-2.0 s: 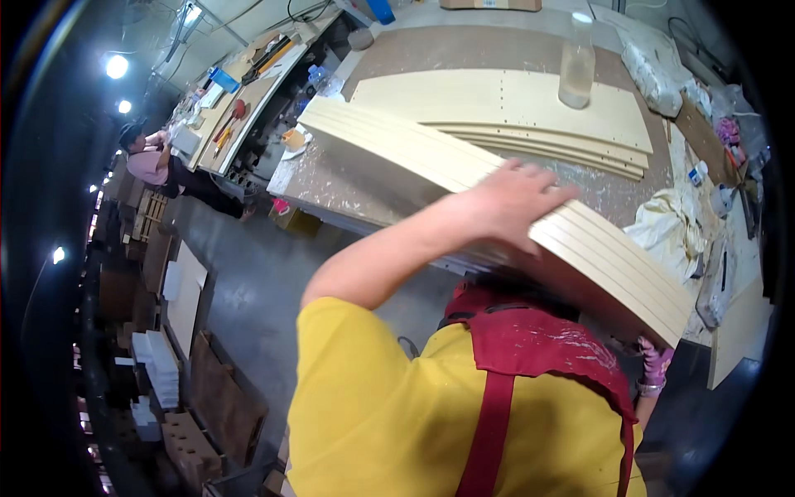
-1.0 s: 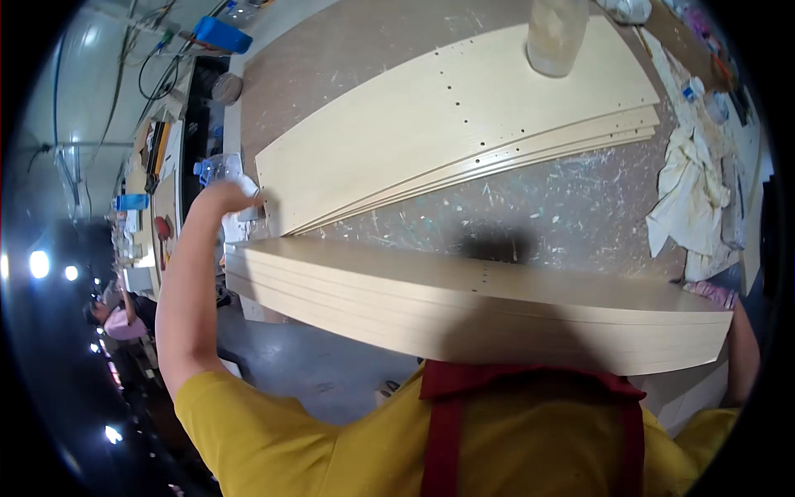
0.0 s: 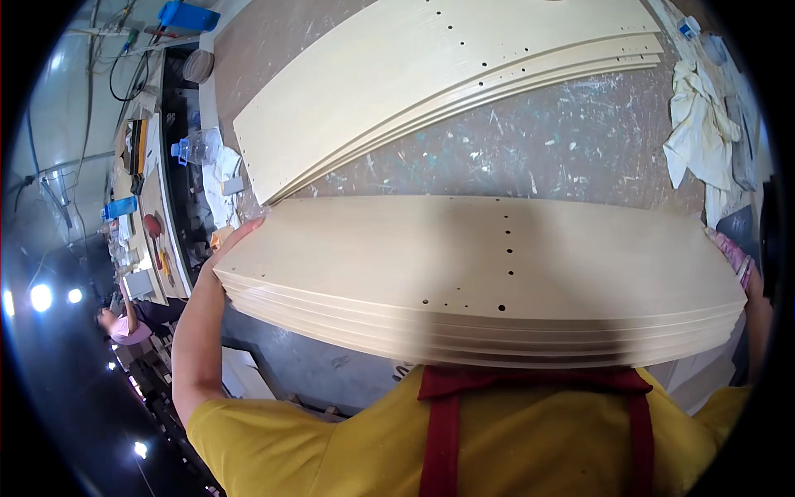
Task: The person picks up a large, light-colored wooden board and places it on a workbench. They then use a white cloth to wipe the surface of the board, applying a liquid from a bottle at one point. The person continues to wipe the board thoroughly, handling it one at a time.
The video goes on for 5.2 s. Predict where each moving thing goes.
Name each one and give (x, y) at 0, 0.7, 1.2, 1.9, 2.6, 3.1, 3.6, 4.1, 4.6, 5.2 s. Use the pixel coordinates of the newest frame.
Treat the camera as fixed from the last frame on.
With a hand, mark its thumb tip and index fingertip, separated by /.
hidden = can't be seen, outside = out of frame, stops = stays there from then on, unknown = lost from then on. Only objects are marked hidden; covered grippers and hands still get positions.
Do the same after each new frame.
bundle of light wooden boards: (478, 273) (498, 274) (597, 242) (635, 298) (679, 314) (693, 309) (715, 300) (704, 323) (688, 351) (670, 368)
left hand: (257, 219)/(272, 225) (279, 323)/(309, 306) (731, 168)/(705, 167) unknown
right hand: (739, 257)/(722, 250) (705, 295)/(694, 285) (644, 410)/(644, 394) (590, 460)/(587, 449) (614, 451)/(612, 440) (649, 445)/(643, 437) (675, 420)/(668, 415) (666, 427)/(659, 422) (636, 449)/(629, 444) (624, 451)/(622, 445)

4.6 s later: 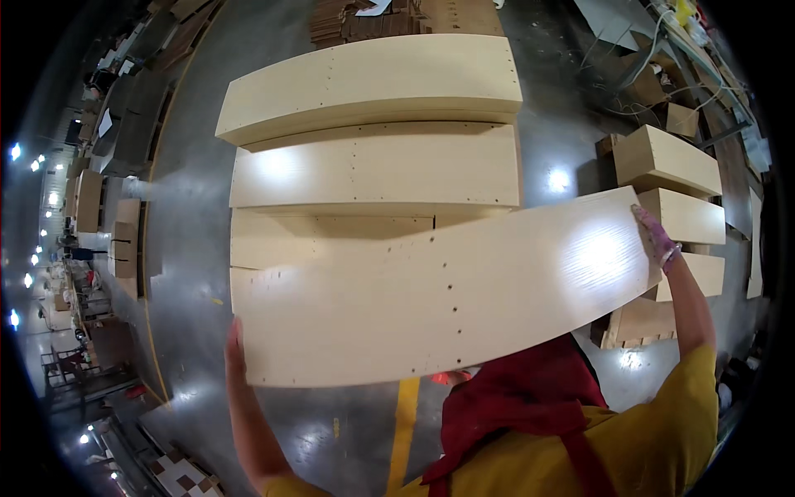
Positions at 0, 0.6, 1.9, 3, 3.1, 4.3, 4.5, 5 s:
bundle of light wooden boards: (441, 296) (454, 223) (374, 179) (396, 159) (397, 160) (368, 151) stops
left hand: (234, 322)/(252, 314) (271, 199)/(288, 198) (269, 195)/(279, 185) (337, 196)/(344, 180) (343, 200)/(350, 183) (389, 222)/(393, 217) (420, 329)/(423, 318) (314, 361)/(317, 353)
right hand: (638, 208)/(629, 205) (626, 168)/(615, 169) (543, 148)/(543, 145) (537, 161)/(530, 155) (540, 163)/(532, 160) (505, 329)/(510, 323) (509, 332)/(511, 326) (544, 277)/(542, 281)

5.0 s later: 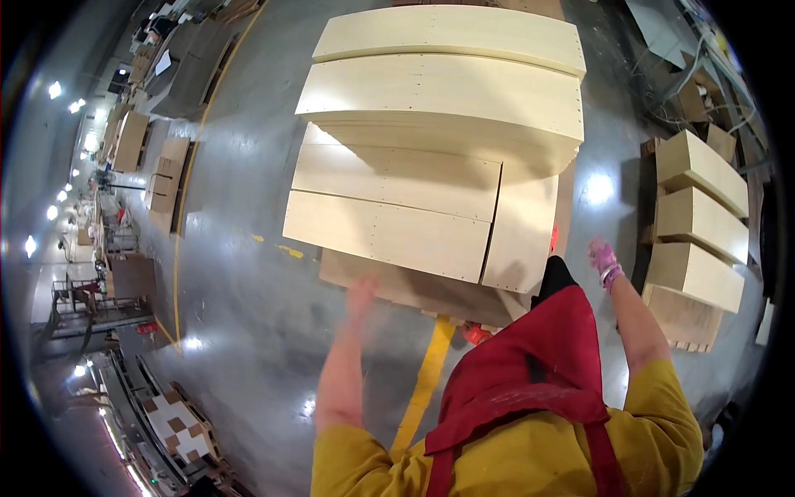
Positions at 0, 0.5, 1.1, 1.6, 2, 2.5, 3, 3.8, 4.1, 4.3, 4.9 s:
bundle of light wooden boards: (441, 93) (446, 99) (443, 99) (441, 94) (442, 98) (440, 96) (466, 112) (489, 94) stops
left hand: (370, 276)/(373, 271) (281, 150)/(284, 154) (292, 112)/(294, 120) (300, 108)/(303, 117) (296, 111)/(304, 117) (316, 123)/(325, 124) (348, 127)/(356, 128) (476, 138)/(486, 141) (530, 206)/(532, 211) (514, 271)/(518, 272) (424, 340)/(425, 338)
right hand: (591, 233)/(588, 240) (604, 130)/(592, 138) (598, 129)/(592, 138) (610, 137)/(600, 137) (609, 136)/(597, 138) (602, 132)/(594, 137) (602, 167)/(593, 169) (546, 280)/(549, 279) (544, 287)/(547, 283) (547, 298)/(553, 290) (532, 359)/(535, 346)

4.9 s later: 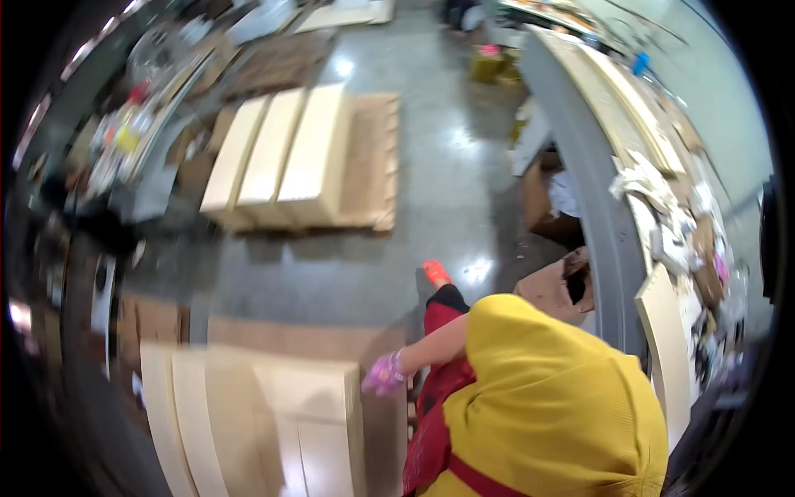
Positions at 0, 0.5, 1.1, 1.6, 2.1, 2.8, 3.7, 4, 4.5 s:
fanned stack of light wooden boards: (627, 99) (627, 99) (627, 99) (627, 99) (627, 99) (615, 131) (620, 144) stops
clear bottle with white cap: hidden hidden (671, 122) (671, 122) (671, 122) (684, 139) (674, 138) stops
left hand: (407, 458)/(408, 456) (383, 289)/(381, 291) (378, 197)/(373, 200) (517, 87)/(517, 89) (590, 57)/(591, 60) (644, 116)/(639, 118) (641, 111)/(636, 113) stops
right hand: (381, 389)/(371, 386) (507, 182)/(506, 180) (527, 162)/(525, 161) (651, 125)/(651, 125) (677, 113)/(693, 124) (696, 141)/(700, 146) (684, 185)/(684, 198) (669, 180)/(665, 194) (664, 178)/(662, 199)

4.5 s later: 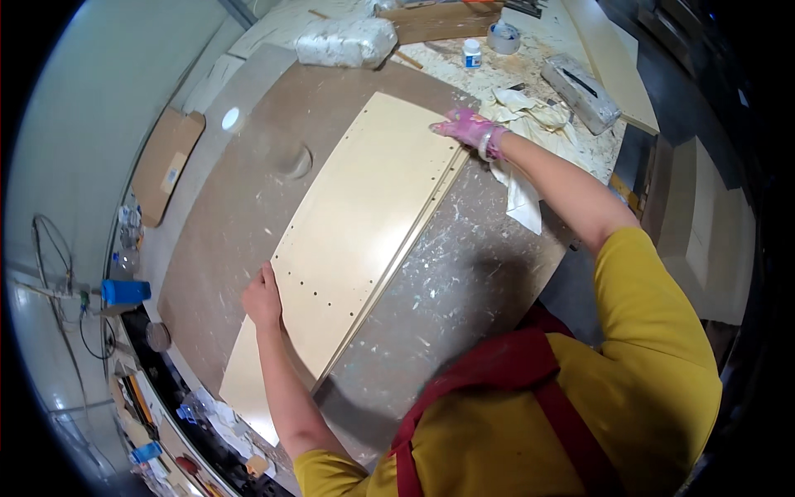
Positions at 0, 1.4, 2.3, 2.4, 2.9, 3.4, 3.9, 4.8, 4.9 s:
fanned stack of light wooden boards: (342, 248) (334, 263) stops
white wiping cloth: (528, 149) (402, 98) (428, 137) (484, 120) (397, 163) (251, 378) (272, 386) (460, 249) (447, 307)
left hand: (265, 264)/(265, 270) (263, 345)/(244, 334) (257, 343)/(241, 333) (257, 343)/(240, 333) (244, 400)/(230, 402) (253, 413)/(251, 406) (249, 413)/(249, 403) (287, 374)/(284, 358) (394, 330)/(390, 312)
right hand: (429, 131)/(443, 122) (385, 104)/(386, 109) (416, 173)/(413, 169) (459, 126)/(459, 118) (418, 142)/(401, 124) (265, 410)/(245, 402) (289, 397)/(267, 395) (495, 225)/(465, 227) (478, 286)/(452, 280)

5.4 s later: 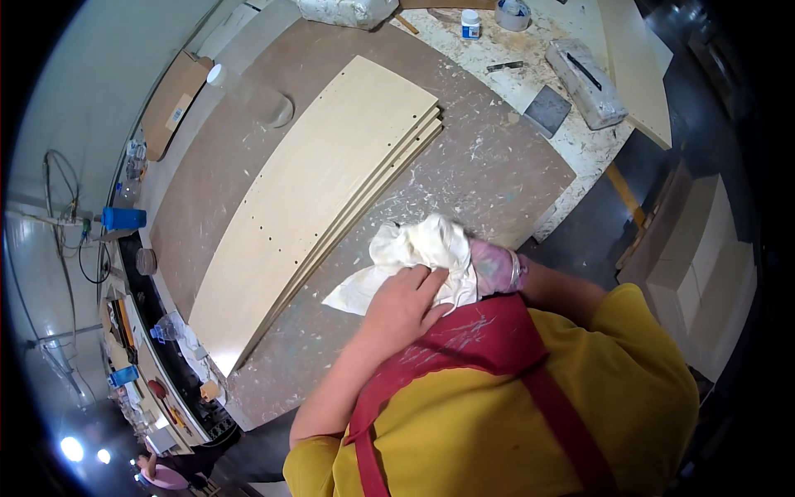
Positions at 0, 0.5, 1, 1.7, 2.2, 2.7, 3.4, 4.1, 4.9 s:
fanned stack of light wooden boards: (298, 205) (298, 205) (319, 208) (315, 205) (304, 205) stops
white wiping cloth: (410, 258) (461, 244) (449, 245) (434, 247) (372, 281) (372, 281) (372, 281) (372, 281) hidden
small gray scraper: (199, 353) (199, 353) (199, 353) (199, 353) (199, 354) (200, 355) (214, 372) (216, 360) (194, 389)
left hand: (437, 303)/(436, 275) (280, 254)/(261, 228) (297, 280)/(268, 243) (290, 276)/(261, 244) (301, 269)/(271, 236) (205, 361)/(199, 352) (220, 373)/(194, 366) (198, 414)/(200, 412) (198, 405)/(201, 405)
right hand: (439, 233)/(406, 241) (509, 217)/(485, 202) (483, 210)/(469, 193) (464, 219)/(453, 191) (425, 219)/(413, 175) (304, 352)/(290, 332) (224, 381)/(220, 359) (208, 354)/(215, 350) (197, 391)/(190, 380)

